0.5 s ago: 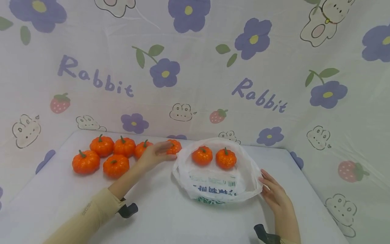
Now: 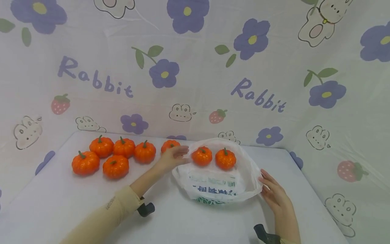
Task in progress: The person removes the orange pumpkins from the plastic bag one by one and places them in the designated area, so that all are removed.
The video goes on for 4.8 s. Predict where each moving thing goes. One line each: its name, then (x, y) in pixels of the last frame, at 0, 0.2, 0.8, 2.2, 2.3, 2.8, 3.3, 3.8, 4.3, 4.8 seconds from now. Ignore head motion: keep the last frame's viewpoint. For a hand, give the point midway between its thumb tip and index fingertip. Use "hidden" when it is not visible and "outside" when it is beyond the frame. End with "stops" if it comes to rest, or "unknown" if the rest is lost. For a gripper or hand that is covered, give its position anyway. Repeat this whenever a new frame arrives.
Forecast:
small orange pumpkin: (202, 157) (202, 157) (202, 157) (204, 155) (204, 155) (206, 158) (206, 161) (202, 161) (185, 154) (165, 153)
left hand: (194, 150) (198, 151) (204, 154) (205, 149) (205, 149) (207, 152) (206, 155) (202, 155) (187, 150) (168, 149)

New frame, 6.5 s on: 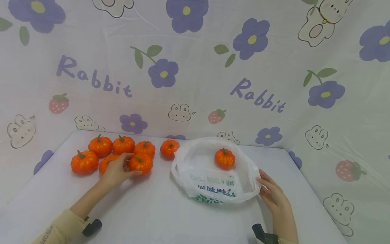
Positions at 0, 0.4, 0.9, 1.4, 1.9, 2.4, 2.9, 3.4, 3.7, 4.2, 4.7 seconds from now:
left hand: (146, 159) (145, 159) (146, 155) (151, 151) (159, 147) (175, 144) (191, 145) (204, 148) (210, 147) (216, 148) (221, 149)

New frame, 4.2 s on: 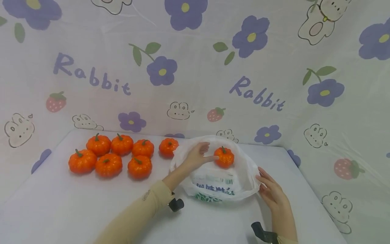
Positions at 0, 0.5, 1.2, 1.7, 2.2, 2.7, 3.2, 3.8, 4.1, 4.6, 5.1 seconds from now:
small orange pumpkin: (224, 158) (224, 158) (224, 157) (224, 158) (221, 156) (216, 158) (201, 156) (178, 157) (165, 162) (138, 174) (108, 187)
left hand: (215, 147) (221, 148) (222, 149) (222, 151) (219, 149) (214, 151) (200, 150) (178, 151) (165, 157) (140, 165) (112, 176)

